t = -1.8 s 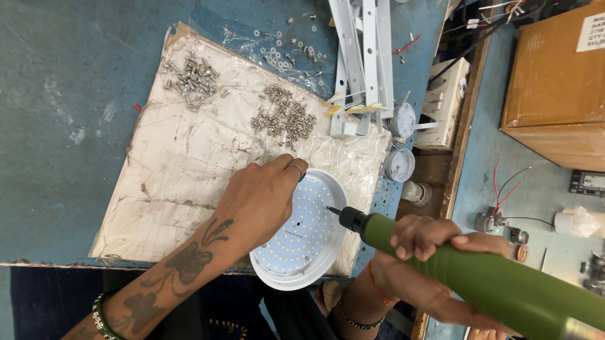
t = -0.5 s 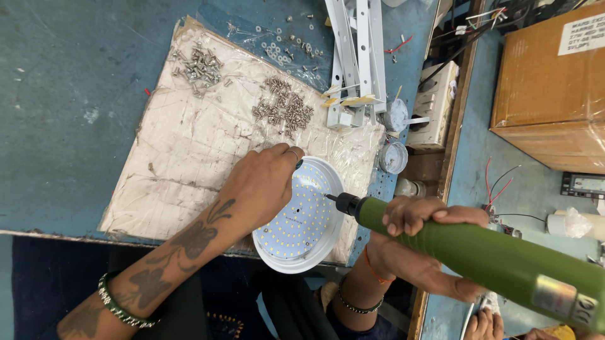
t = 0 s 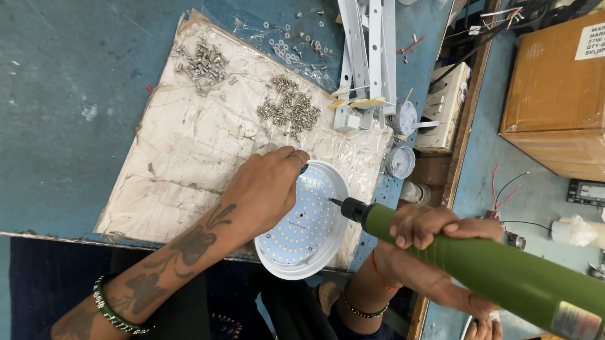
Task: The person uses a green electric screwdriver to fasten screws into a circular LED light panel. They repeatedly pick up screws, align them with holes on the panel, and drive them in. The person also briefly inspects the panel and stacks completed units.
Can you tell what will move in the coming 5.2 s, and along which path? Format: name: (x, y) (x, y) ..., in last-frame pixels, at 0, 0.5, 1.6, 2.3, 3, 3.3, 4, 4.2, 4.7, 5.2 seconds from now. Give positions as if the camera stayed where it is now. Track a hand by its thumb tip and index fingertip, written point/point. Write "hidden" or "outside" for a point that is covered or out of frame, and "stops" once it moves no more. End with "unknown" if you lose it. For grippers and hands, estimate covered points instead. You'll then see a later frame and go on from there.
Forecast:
green electric screwdriver: (492, 268) (491, 257) (486, 256) (489, 258) (488, 269) (492, 271) (487, 251) (488, 264) (478, 260) (478, 250)
left hand: (289, 177)/(302, 158) (290, 174)/(299, 164) (287, 174)/(302, 155) (286, 174)/(300, 156) (288, 175)/(301, 158) (286, 176)/(300, 158) (288, 172)/(297, 164) (287, 174)/(300, 159) (285, 176)/(296, 162) (284, 180)/(290, 176)
right hand: (510, 307)/(459, 235) (510, 298)/(444, 224) (512, 298)/(454, 225) (506, 300)/(451, 223) (498, 303)/(447, 231) (502, 305)/(448, 234) (508, 297)/(443, 218) (504, 308)/(444, 228) (489, 305)/(441, 224) (497, 299)/(437, 220)

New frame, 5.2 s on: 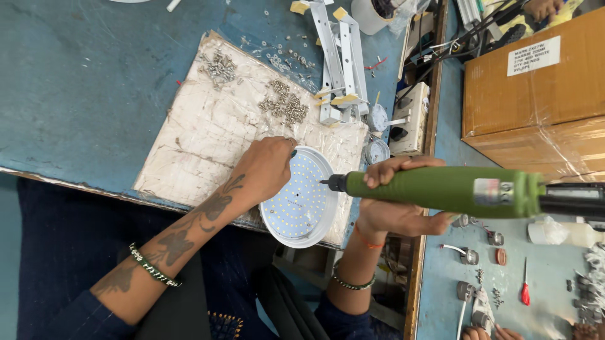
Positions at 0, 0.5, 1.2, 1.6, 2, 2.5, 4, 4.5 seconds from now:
green electric screwdriver: (441, 188) (454, 192) (511, 226) (474, 203) (472, 195) (469, 200) (468, 193) (455, 220)
round white LED panel: (297, 196) (299, 191) (317, 167) (320, 164) (323, 157) (323, 153) (316, 157) (315, 159)
left hand: (284, 156)/(288, 155) (284, 157)/(295, 142) (289, 143)/(296, 123) (290, 142)/(297, 119) (292, 135)/(304, 114) (292, 133)/(304, 112) (287, 134)/(298, 113) (285, 136)/(294, 114)
right hand: (458, 222)/(409, 171) (466, 220)/(417, 175) (535, 266)/(480, 205) (488, 233)/(435, 183) (483, 223)/(430, 180) (492, 231)/(437, 179) (483, 225)/(431, 178) (472, 249)/(412, 192)

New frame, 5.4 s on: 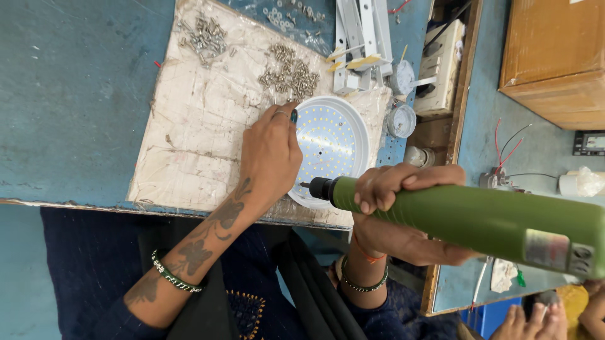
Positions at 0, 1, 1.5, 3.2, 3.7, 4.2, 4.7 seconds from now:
green electric screwdriver: (468, 217) (478, 133) (469, 137) (407, 153) (483, 165) (494, 153) (540, 159)
round white LED panel: (321, 151) (320, 155) (318, 156) outside stops
round white LED panel: hidden hidden hidden outside outside outside (331, 207)
right hand: (489, 245)/(417, 186) (498, 176)/(424, 113) (485, 175)/(415, 114) (496, 185)/(451, 142) (526, 206)/(463, 149) (517, 188)/(477, 135) (559, 209)/(548, 148)

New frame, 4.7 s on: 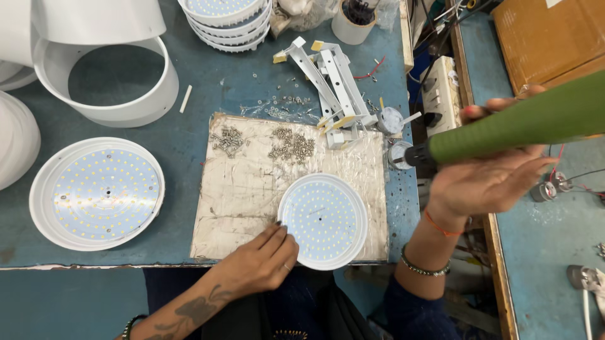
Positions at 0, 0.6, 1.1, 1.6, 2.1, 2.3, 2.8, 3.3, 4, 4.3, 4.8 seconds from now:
green electric screwdriver: (534, 119) (480, 133) stops
round white LED panel: (322, 221) (309, 218) (320, 207) (320, 200) (322, 194) (322, 191) (323, 189) (323, 189) (319, 192) stops
left hand: (285, 259)/(292, 244) (278, 207)/(278, 185) (287, 201)/(291, 181) (288, 196)/(292, 173) (308, 231)/(324, 202) (329, 231)/(328, 190) (322, 233)/(332, 193) (314, 230)/(336, 198) (302, 229)/(336, 209) (299, 228)/(332, 219) (301, 233)/(337, 214)
right hand: (553, 165)/(523, 105) (351, 209)/(360, 189) (360, 208)/(365, 197) (364, 202)/(366, 185) (367, 216)/(372, 197) stops

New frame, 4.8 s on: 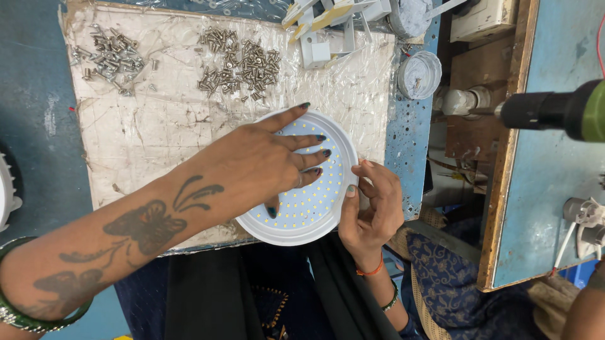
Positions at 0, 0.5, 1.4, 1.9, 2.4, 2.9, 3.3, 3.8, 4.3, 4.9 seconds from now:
round white LED panel: (293, 177) (293, 177) (291, 183) (291, 185) (290, 192) (290, 192) (288, 190) stops
left hand: (265, 209)/(314, 177) (269, 212)/(316, 176) (278, 235)/(302, 187) (284, 230)/(300, 191) (273, 237)/(263, 203) (272, 237)/(261, 200) (267, 231)/(260, 200) (243, 221)/(252, 195) (241, 218)/(255, 193) (241, 216)/(252, 194)
right hand: (355, 183)/(366, 161) (355, 184)/(365, 161) (355, 199)/(340, 177) (353, 203)/(336, 181) (352, 208)/(334, 186) (352, 206)/(330, 183) (350, 207)/(328, 184) (351, 203)/(329, 180) stops

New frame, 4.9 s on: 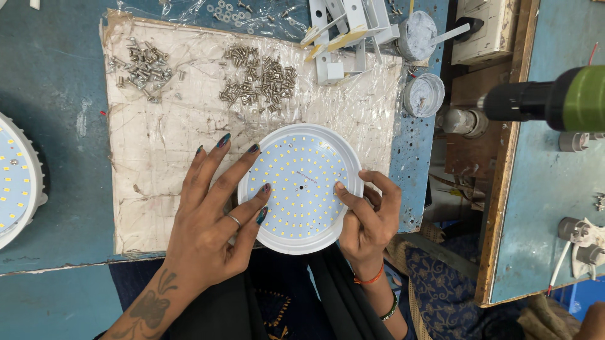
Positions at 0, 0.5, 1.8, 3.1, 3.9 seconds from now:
left hand: (256, 215)/(268, 195) (256, 215)/(266, 196) (257, 214)/(268, 192) (253, 215)/(266, 196) (242, 204)/(263, 187)

